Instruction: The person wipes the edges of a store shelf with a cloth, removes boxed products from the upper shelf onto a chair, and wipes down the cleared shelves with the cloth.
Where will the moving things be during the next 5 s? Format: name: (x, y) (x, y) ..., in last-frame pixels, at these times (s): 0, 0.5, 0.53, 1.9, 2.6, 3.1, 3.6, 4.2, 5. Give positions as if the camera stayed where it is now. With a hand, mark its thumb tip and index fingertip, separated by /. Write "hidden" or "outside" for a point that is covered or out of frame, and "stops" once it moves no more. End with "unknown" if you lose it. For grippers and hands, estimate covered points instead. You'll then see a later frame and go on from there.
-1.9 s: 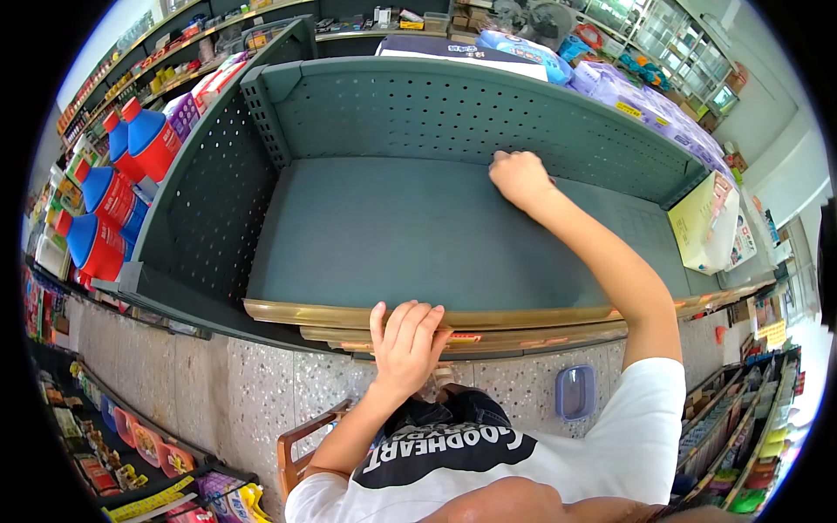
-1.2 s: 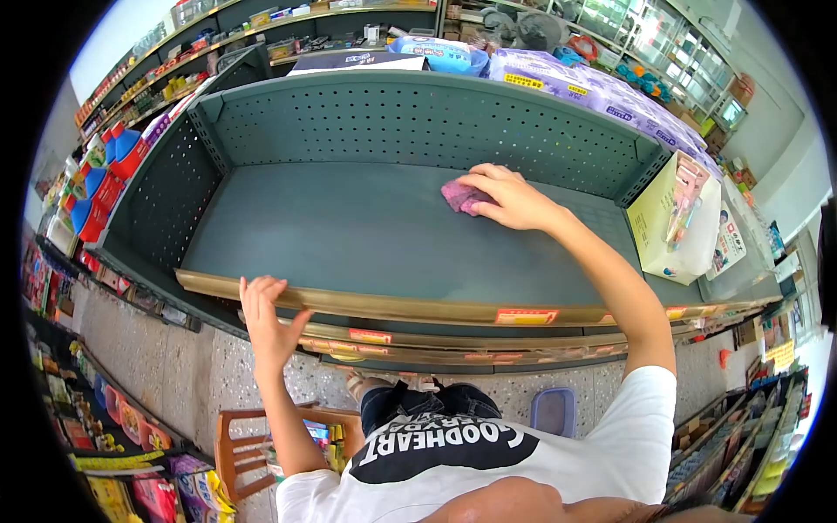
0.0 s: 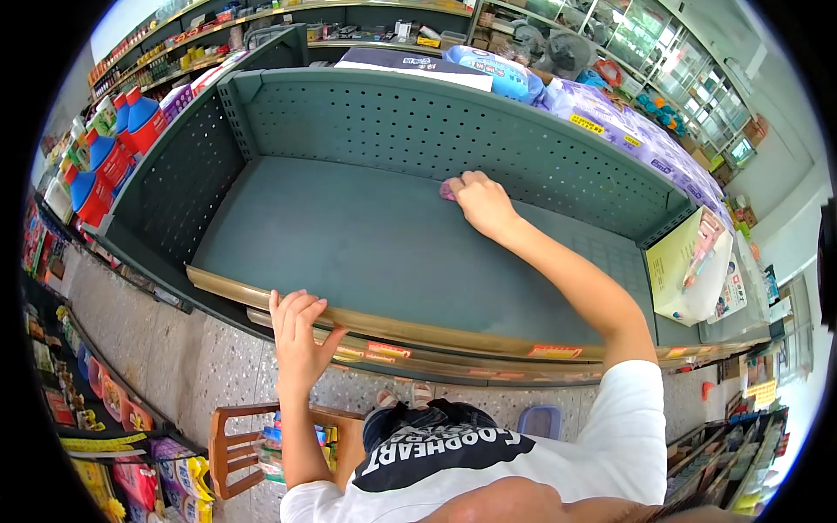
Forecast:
pink cleaning cloth: (449, 191) (403, 180) (405, 182) (447, 194) (497, 318) (506, 268) (515, 250) (470, 253) (422, 238)
left hand: (336, 329)/(322, 303) (340, 330)/(325, 304) (340, 330)/(325, 304) (339, 331)/(324, 303) (341, 336)/(326, 303) (485, 268)/(476, 255) (480, 177)/(489, 198) (416, 182)/(396, 212) (390, 211)/(386, 203)
right hand: (465, 198)/(458, 190) (417, 186)/(411, 180) (419, 188)/(413, 181) (463, 202)/(462, 198) (514, 322)/(502, 309) (528, 243)/(510, 223) (535, 259)/(531, 252) (511, 221)/(503, 212) (602, 264)/(601, 252)

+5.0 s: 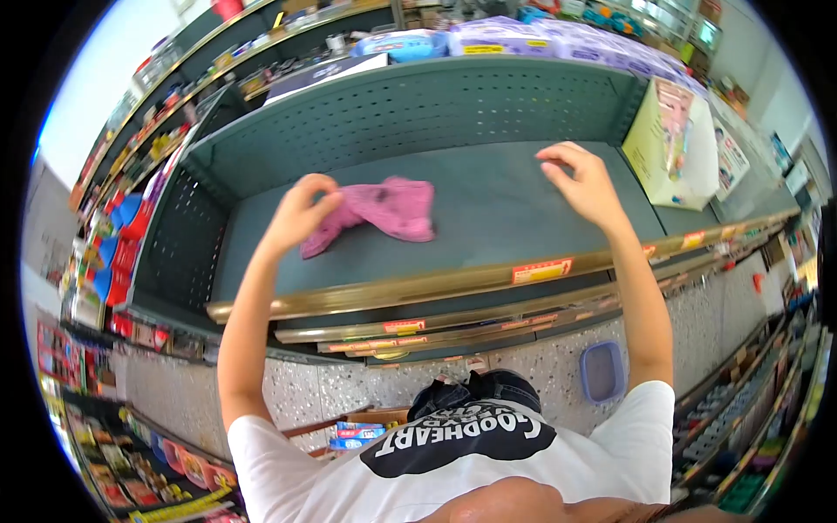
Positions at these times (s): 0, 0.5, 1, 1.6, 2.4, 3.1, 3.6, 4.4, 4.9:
pink cleaning cloth: (373, 211) (369, 260) (421, 261) (537, 247) (495, 251) (450, 244) (537, 228) (429, 248) (461, 226)
left hand: (336, 199)/(332, 194) (381, 243)/(380, 230) (418, 272)/(433, 258) (535, 255)/(546, 244) (490, 263)/(504, 253) (455, 248)/(467, 237) (538, 233)/(552, 224) (429, 253)/(445, 239) (477, 223)/(487, 209)
right hand: (546, 167)/(542, 157) (632, 218)/(631, 210) (631, 219)/(627, 215) (627, 223)/(625, 221) (630, 225)/(627, 228) (632, 222)/(627, 227) (630, 226)/(634, 236) stops

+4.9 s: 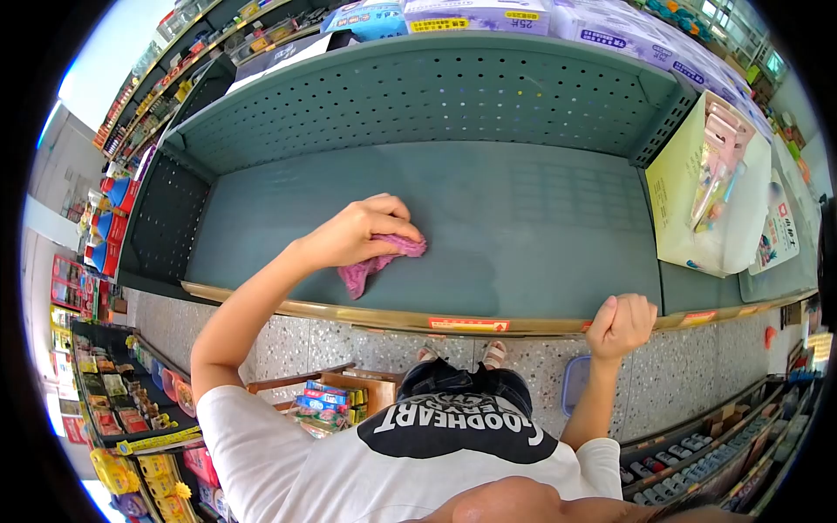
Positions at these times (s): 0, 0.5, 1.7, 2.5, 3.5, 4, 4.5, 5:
pink cleaning cloth: (379, 256) (436, 250) (419, 222) (341, 253) (429, 203) (348, 232) (364, 179) (433, 182)
left hand: (401, 254)/(416, 239) (456, 250)/(476, 238) (445, 215)/(462, 202) (347, 251)/(364, 235) (448, 196)/(464, 181) (357, 227)/(369, 210) (371, 148)/(363, 146) (450, 146)/(442, 139)

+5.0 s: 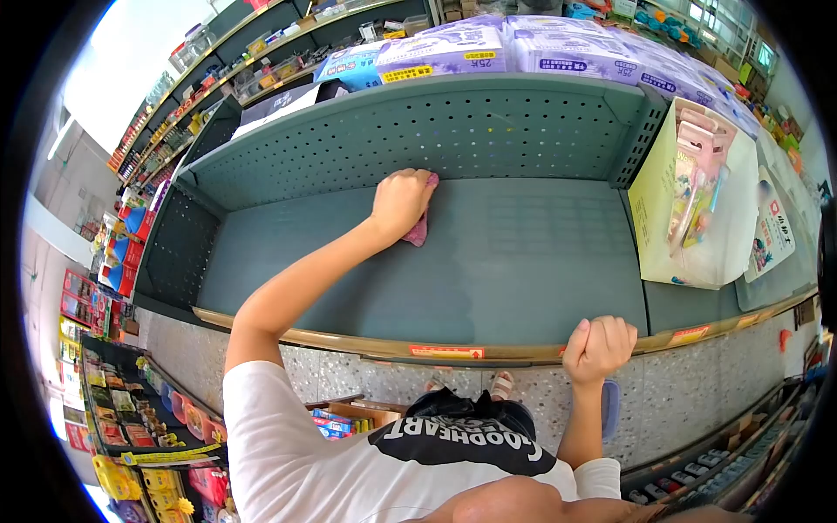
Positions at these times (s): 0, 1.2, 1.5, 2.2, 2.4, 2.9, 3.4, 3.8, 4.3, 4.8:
pink cleaning cloth: (418, 220) (445, 307) (453, 327) (411, 336) (330, 329) (352, 433) (409, 447) (504, 421) (574, 340) (516, 340)
left hand: (432, 185)/(425, 178) (457, 310)/(471, 296) (452, 337)/(470, 325) (413, 334)/(415, 334) (327, 321)/(342, 321) (317, 411)/(336, 385) (400, 424)/(411, 426) (461, 429)/(451, 406) (456, 363)/(444, 338) (458, 357)/(444, 342)
right hand: (584, 320)/(587, 338) (581, 320)/(586, 341) (582, 319)/(585, 339) (579, 320)/(584, 340) (576, 325)/(579, 334) (362, 444)/(361, 419) (424, 446)/(422, 421) (506, 416)/(508, 391) (594, 340)/(571, 331) (530, 334)/(515, 333)

